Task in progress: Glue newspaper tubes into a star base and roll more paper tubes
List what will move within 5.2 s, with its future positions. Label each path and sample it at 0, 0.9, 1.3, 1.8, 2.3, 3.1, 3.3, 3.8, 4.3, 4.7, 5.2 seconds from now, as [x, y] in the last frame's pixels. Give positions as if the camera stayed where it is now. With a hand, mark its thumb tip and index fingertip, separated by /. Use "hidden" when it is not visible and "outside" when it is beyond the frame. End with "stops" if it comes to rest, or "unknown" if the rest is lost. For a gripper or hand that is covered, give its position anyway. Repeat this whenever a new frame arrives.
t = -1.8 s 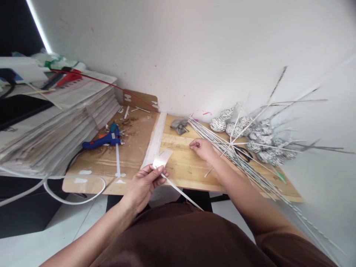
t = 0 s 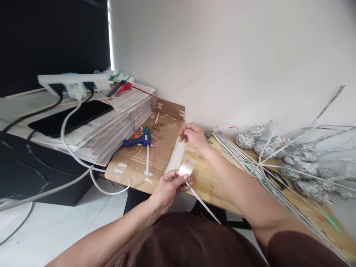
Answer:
white paper tube with unrolled strip end: [194, 191] [203, 188] [205, 189] [205, 193] [206, 195] [200, 191] [198, 191] [199, 191] [207, 199] [207, 198] [202, 189]
left hand: [188, 175]/[187, 179] [198, 178]/[195, 179] [202, 179]/[199, 181] [199, 179]/[198, 180] [201, 182]/[199, 184] [200, 179]/[195, 181] [196, 177]/[191, 179] [195, 178]/[192, 179] [199, 183]/[197, 180] [198, 185]/[195, 178] [181, 171]/[186, 170]
right hand: [183, 131]/[178, 133] [205, 193]/[204, 200] [206, 194]/[205, 199] [205, 194]/[202, 205] [203, 193]/[197, 206] [200, 190]/[198, 204] [198, 191]/[198, 202] [200, 193]/[198, 204] [201, 184]/[198, 179] [199, 177]/[197, 178] [212, 202]/[207, 204]

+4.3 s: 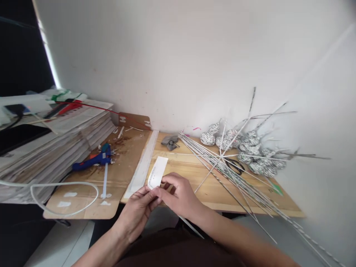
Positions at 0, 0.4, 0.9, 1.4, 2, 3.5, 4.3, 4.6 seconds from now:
white paper tube with unrolled strip end: [167, 203] [166, 203] [164, 195] [165, 203] [165, 209] [157, 202] [156, 199] [158, 203]
left hand: [159, 189]/[158, 187] [159, 191]/[156, 185] [142, 182]/[146, 180] [143, 185]/[147, 182] [147, 186]/[146, 189] [145, 185]/[147, 188] stops
right hand: [157, 189]/[158, 186] [153, 184]/[153, 184] [173, 205]/[171, 210] [180, 214]/[179, 224] [163, 204]/[161, 222] [159, 205]/[162, 216] [157, 203]/[159, 213] [156, 207]/[159, 212]

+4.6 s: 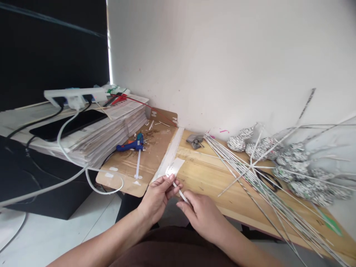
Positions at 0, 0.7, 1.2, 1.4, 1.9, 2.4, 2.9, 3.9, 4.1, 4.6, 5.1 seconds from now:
white paper tube with unrolled strip end: [183, 197] [185, 203] [183, 196] [186, 204] [187, 201] [186, 201] [186, 199] [182, 191] [183, 192] [188, 198] [190, 197]
left hand: [175, 177]/[176, 181] [176, 181]/[176, 183] [169, 176]/[170, 178] [169, 174]/[169, 177] [165, 172]/[166, 175] [159, 165]/[159, 169] [170, 171]/[169, 174] [173, 173]/[172, 176] [164, 164]/[164, 167] [153, 156]/[155, 158] [147, 153]/[151, 155]
right hand: [182, 200]/[183, 206] [184, 195]/[181, 212] [188, 201]/[186, 213] [190, 202]/[188, 217] [191, 201]/[189, 218] [202, 212]/[203, 232] [186, 205]/[189, 216] [184, 196]/[183, 203] [192, 201]/[191, 214] [207, 216]/[205, 238] [217, 220]/[215, 242]

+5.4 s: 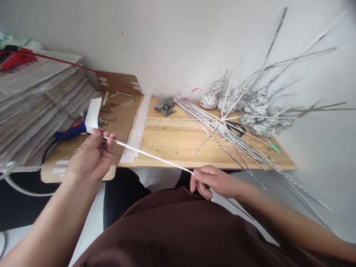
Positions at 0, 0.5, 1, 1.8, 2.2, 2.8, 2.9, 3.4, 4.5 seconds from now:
white paper tube with unrolled strip end: [164, 161] [166, 160] [166, 161] [163, 163] [162, 164] [160, 163] [159, 163] [158, 156] [157, 158]
left hand: [95, 131]/[101, 131] [93, 128]/[99, 129] [95, 128]/[101, 129] [97, 129]/[102, 130] [97, 129]/[102, 130] [91, 127]/[98, 129] [90, 126]/[96, 128] [87, 127]/[96, 129] [86, 128]/[93, 130]
right hand: [193, 171]/[192, 190] [196, 172]/[198, 193] [202, 173]/[199, 192] [191, 174]/[194, 190] [189, 178]/[196, 190] [190, 175]/[193, 189] [191, 175]/[200, 189] [193, 177]/[190, 176] [195, 172]/[192, 191]

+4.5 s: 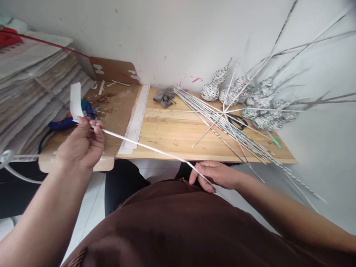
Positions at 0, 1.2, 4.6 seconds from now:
white paper tube with unrolled strip end: [156, 150] [151, 150] [147, 137]
left hand: [81, 118]/[88, 119] [90, 120]/[93, 120] [83, 106]/[83, 106]
right hand: [194, 164]/[190, 182] [182, 163]/[182, 177] [181, 151]/[172, 139]

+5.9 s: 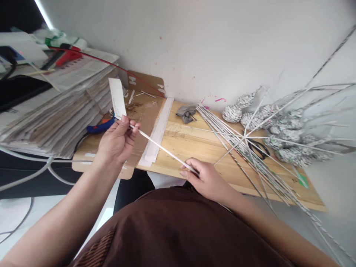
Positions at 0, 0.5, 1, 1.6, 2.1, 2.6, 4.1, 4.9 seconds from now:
left hand: [127, 117]/[129, 120] [131, 121]/[133, 123] [137, 123]/[138, 126] [142, 125]/[142, 129] [153, 132]/[153, 135] [154, 133]/[154, 137] [131, 107]/[142, 120] [137, 110]/[147, 114]
right hand: [183, 170]/[184, 174] [183, 165]/[181, 177] [183, 163]/[179, 179] [178, 163]/[176, 174] [165, 154]/[162, 162] [162, 152]/[162, 160] [177, 158]/[176, 168] [172, 152]/[173, 167]

